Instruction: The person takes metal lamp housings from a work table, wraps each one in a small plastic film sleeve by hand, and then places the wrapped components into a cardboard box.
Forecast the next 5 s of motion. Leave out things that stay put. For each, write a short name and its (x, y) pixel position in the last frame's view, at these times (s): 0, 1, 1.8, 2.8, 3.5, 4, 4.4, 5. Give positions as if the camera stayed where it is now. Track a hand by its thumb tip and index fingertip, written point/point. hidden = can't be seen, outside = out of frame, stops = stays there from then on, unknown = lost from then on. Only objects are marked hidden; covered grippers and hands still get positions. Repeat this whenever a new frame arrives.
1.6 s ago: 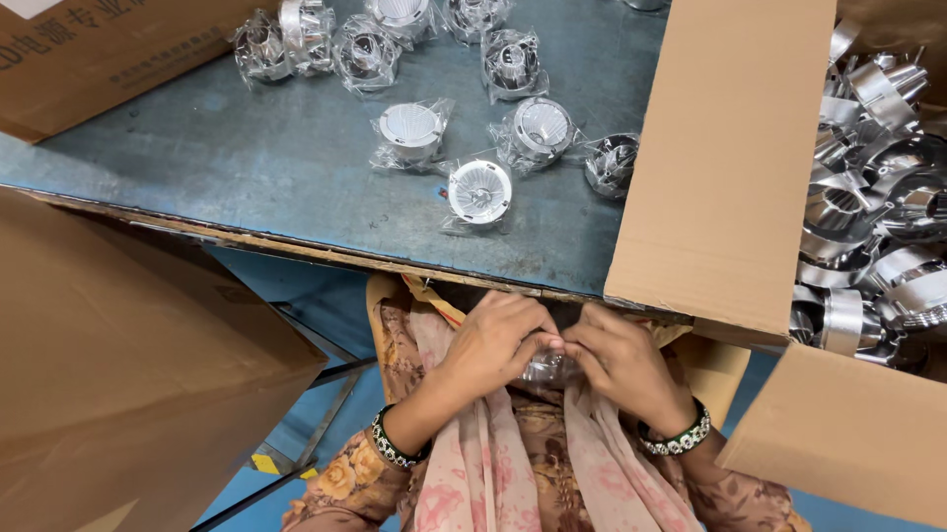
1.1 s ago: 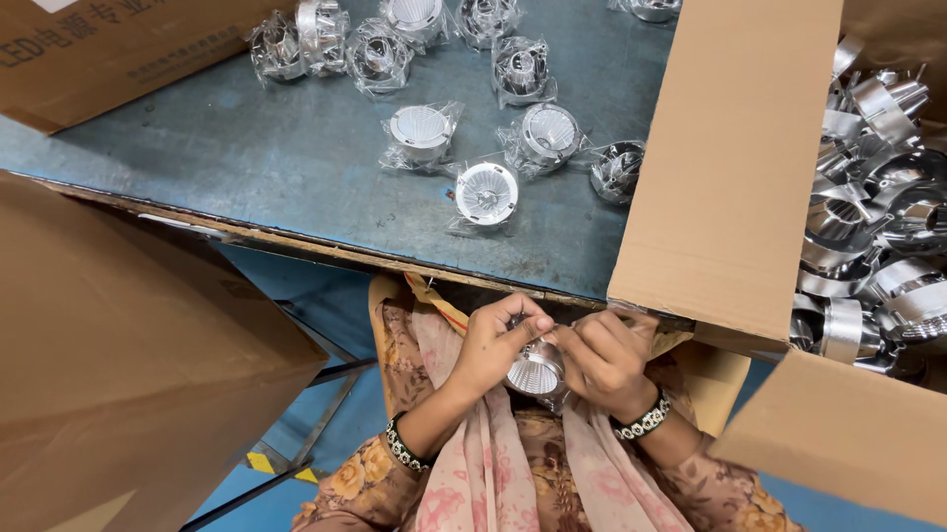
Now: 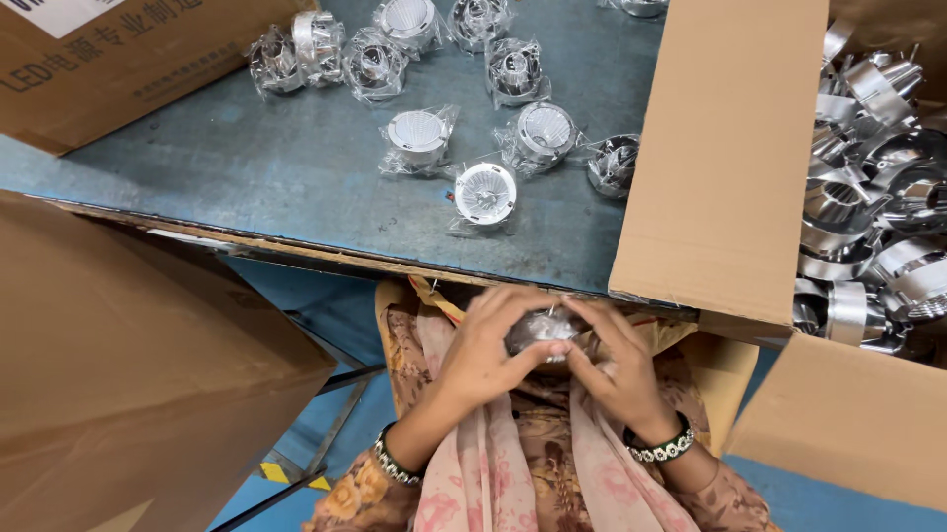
silver lamp housing: (542, 334) (547, 386) (541, 368) (580, 321) (814, 287) (819, 270) stops
silver lamp housing: (542, 133) (542, 133) (542, 133) (542, 133) (542, 133) (542, 133) (532, 131) (536, 301)
clear plastic sleeve: (542, 334) (548, 371) (540, 358) (595, 331) (546, 382) (565, 420) (562, 347) hidden
clear plastic sleeve: (534, 140) (534, 140) (534, 140) (534, 140) (534, 140) (534, 140) (533, 136) (535, 298)
left hand: (550, 339)/(540, 296) (560, 331)/(554, 338) (529, 300)/(531, 313) (556, 345)/(548, 314) (825, 293)/(843, 237) (538, 178)/(529, 111) (534, 175)/(532, 120) (506, 303)/(540, 286)
right hand: (571, 343)/(571, 306) (569, 351)/(573, 347) (561, 389)/(569, 396) (631, 316)/(605, 289) (583, 357)/(575, 341) (594, 339)/(591, 348) (580, 352)/(593, 351) (564, 327)/(562, 317)

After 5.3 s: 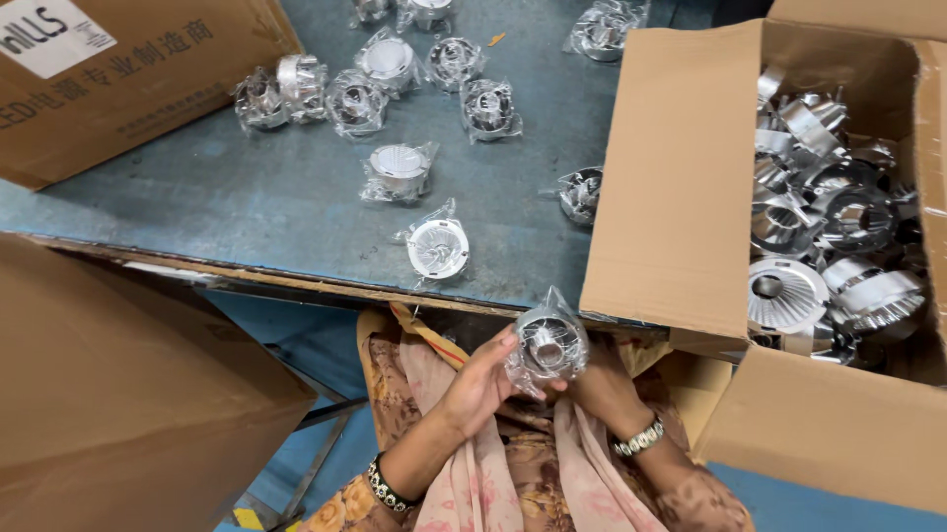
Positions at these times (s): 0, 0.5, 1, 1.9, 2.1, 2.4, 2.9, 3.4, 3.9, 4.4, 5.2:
silver lamp housing: (549, 344) (537, 369) (527, 381) (490, 348) (513, 352) (536, 365) (545, 333) (903, 193) (907, 61) outside hidden
clear plastic sleeve: (546, 344) (537, 369) (527, 384) (545, 348) (560, 350) (547, 374) (571, 387) (583, 401) (581, 409) (578, 401) (568, 381)
left hand: (507, 332)/(546, 322) (519, 396)/(525, 340) (562, 412)/(541, 341) (462, 308)/(489, 306) (499, 324)/(507, 315) (526, 346)/(508, 311) (527, 337)/(518, 293) (831, 176)/(877, 141) (900, 51)/(879, 42) outside outside
right hand: (559, 371)/(557, 351) (568, 361)/(573, 342) (545, 380)/(550, 369) (607, 338)/(602, 334) (609, 347)/(588, 331) (573, 355)/(559, 344) (601, 375)/(585, 367) (599, 373)/(589, 367) (603, 384)/(595, 384) (595, 370)/(585, 370) (599, 357)/(586, 358)

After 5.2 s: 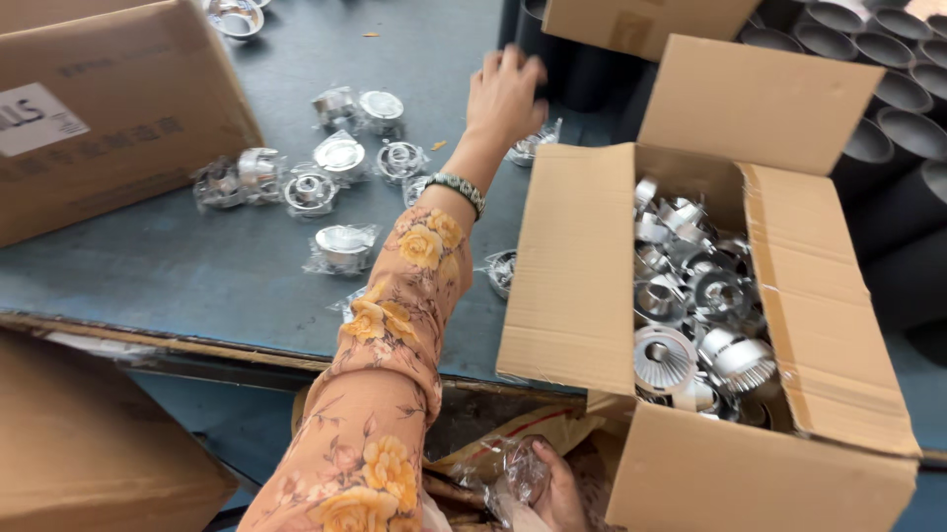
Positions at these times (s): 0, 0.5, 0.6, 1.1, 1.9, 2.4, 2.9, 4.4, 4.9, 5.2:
silver lamp housing: (502, 272) (502, 272) (502, 272) (500, 267) (477, 448) (484, 451) (480, 450) (464, 466) (467, 480) (470, 476)
plastic-wrapped silver lamp housing: (531, 143) (506, 150) (461, 145) (420, 179) stops
clear plastic sleeve: (503, 473) (502, 472) (501, 472) (499, 470) (492, 527) hidden hidden hidden hidden hidden
clear plastic sleeve: (497, 272) (497, 272) (497, 272) (499, 267) (482, 449) (490, 452) (485, 454) (464, 468) (467, 485) (472, 482)
left hand: (551, 114)/(552, 74) (526, 165)/(531, 154) (502, 164)/(497, 145) (510, 304)/(525, 277) (484, 487)/(474, 410) (471, 471)/(467, 422) (472, 469)/(468, 434) (443, 460)/(447, 437) (448, 478)/(439, 463) (444, 477)/(441, 463)
right hand: (536, 447)/(524, 448) (533, 416)/(519, 422) (533, 416)/(519, 421) (510, 437)/(505, 427) (504, 465)/(497, 409) (478, 494)/(516, 411) (483, 496)/(499, 407) (460, 509)/(473, 426) (470, 520)/(470, 430) (475, 523)/(478, 441)

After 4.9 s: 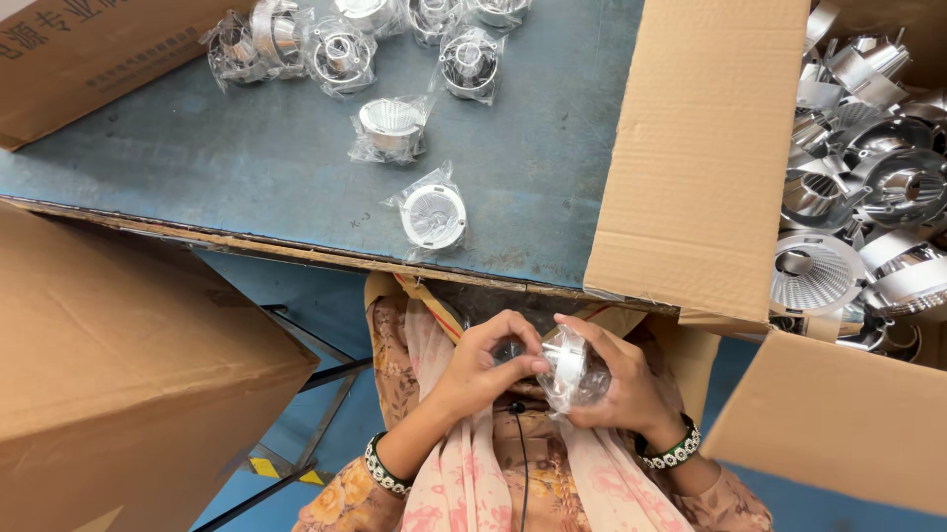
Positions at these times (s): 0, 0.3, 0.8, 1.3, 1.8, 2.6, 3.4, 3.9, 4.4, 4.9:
silver lamp housing: (567, 368) (570, 365) (574, 358) (561, 363) (543, 364) (782, 200) (827, 126) stops
silver lamp housing: (432, 216) (432, 216) (432, 216) (432, 216) (432, 216) (432, 216) (432, 216) (435, 219) (453, 236) (533, 316)
clear plastic sleeve: (570, 374) (577, 372) (568, 362) (553, 363) (557, 372) (538, 343) (547, 324) hidden hidden hidden
clear plastic sleeve: (429, 211) (429, 211) (429, 211) (429, 211) (429, 211) (429, 211) (429, 211) (432, 214) (458, 232) (536, 320)
left hand: (544, 365)/(533, 349) (543, 365)/(538, 351) (531, 338)/(527, 336) (506, 318)/(504, 308) (523, 361)/(524, 337) (774, 172)/(763, 155) (437, 244)/(406, 168) (450, 267)/(430, 188) (473, 275)/(443, 206) (492, 292)/(547, 308)
right hand: (563, 403)/(563, 316) (570, 406)/(570, 327) (566, 398)/(579, 321) (554, 403)/(569, 326) (532, 410)/(543, 316) (552, 361)/(548, 362) (546, 328)/(553, 317) (533, 309)/(531, 294) (549, 319)/(549, 307) (592, 335)/(575, 285)

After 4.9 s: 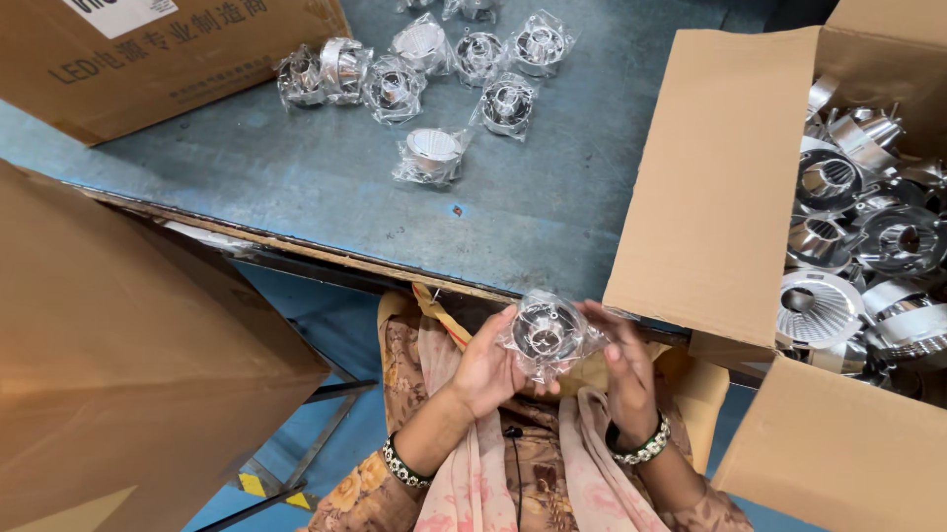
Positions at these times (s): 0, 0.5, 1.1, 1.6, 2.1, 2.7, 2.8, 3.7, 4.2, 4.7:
silver lamp housing: (546, 335) (567, 361) (559, 361) (562, 371) (586, 356) (561, 370) (554, 373) (916, 147) stops
silver lamp housing: (506, 103) (506, 103) (506, 103) (506, 103) (506, 103) (506, 103) (506, 103) (506, 103) (506, 103) (527, 172)
clear plastic sleeve: (549, 338) (567, 360) (560, 360) (559, 371) (570, 358) (571, 376) (568, 378) (583, 383) (556, 387) (603, 419)
clear plastic sleeve: (506, 108) (506, 108) (506, 108) (506, 108) (506, 108) (506, 108) (506, 108) (506, 108) (506, 108) (530, 176)
left hand: (508, 310)/(559, 329) (515, 343)/(509, 328) (555, 366)/(547, 345) (543, 348)/(544, 344) (516, 335)/(523, 333) (535, 371)/(544, 334) (528, 370)/(540, 335) (928, 96)/outside (549, 73)/(529, 28) (515, 207)/(526, 174)
right hand: (602, 354)/(587, 308) (546, 401)/(565, 314) (548, 374)/(562, 314) (529, 389)/(558, 336) (573, 385)/(588, 327) (540, 416)/(566, 325) (541, 420)/(561, 325) (597, 389)/(595, 357) (583, 381)/(570, 374) (598, 367)/(589, 380)

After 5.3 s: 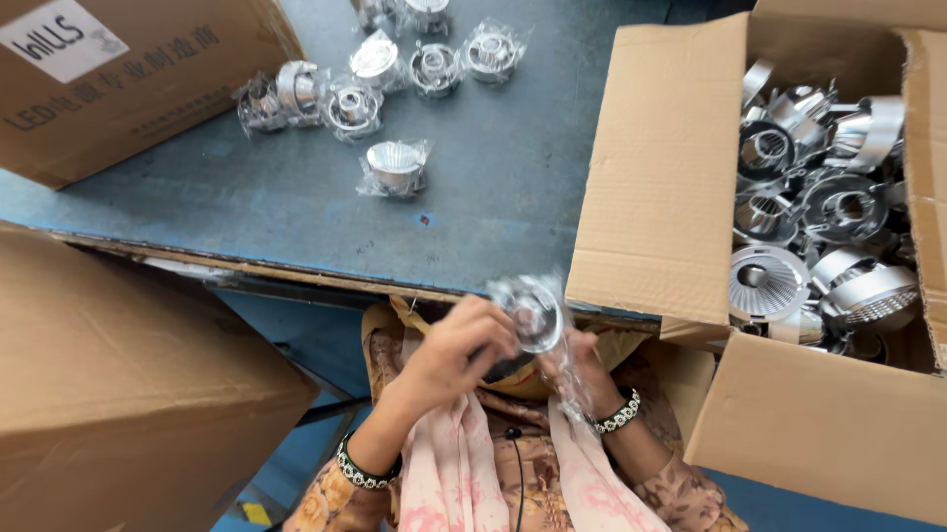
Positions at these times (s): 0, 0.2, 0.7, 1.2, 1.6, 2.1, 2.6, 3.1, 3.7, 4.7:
silver lamp housing: (528, 315) (537, 339) (543, 359) (543, 354) (538, 362) (545, 383) (525, 361) (519, 383) (523, 360) (514, 367)
clear plastic sleeve: (570, 393) (564, 416) (576, 440) hidden hidden hidden hidden hidden hidden hidden
clear plastic sleeve: (528, 310) (533, 336) (543, 359) (543, 351) (538, 361) (542, 380) (527, 363) (523, 375) (530, 356) (518, 358)
left hand: (497, 343)/(502, 344) (498, 365)/(503, 361) (527, 357)/(521, 340) (535, 361)/(526, 340) (520, 355)/(512, 344) (512, 365)/(512, 361) (512, 355)/(509, 349) (521, 363)/(527, 356) (493, 343)/(497, 339) (473, 314)/(474, 308)
right hand: (584, 336)/(531, 325) (545, 375)/(532, 319) (535, 407)/(546, 321) (533, 386)/(553, 318) (527, 394)/(549, 329) (534, 424)/(556, 350) (557, 372)/(559, 347) (545, 383)/(543, 363) (583, 359)/(589, 354) (526, 389)/(523, 362)

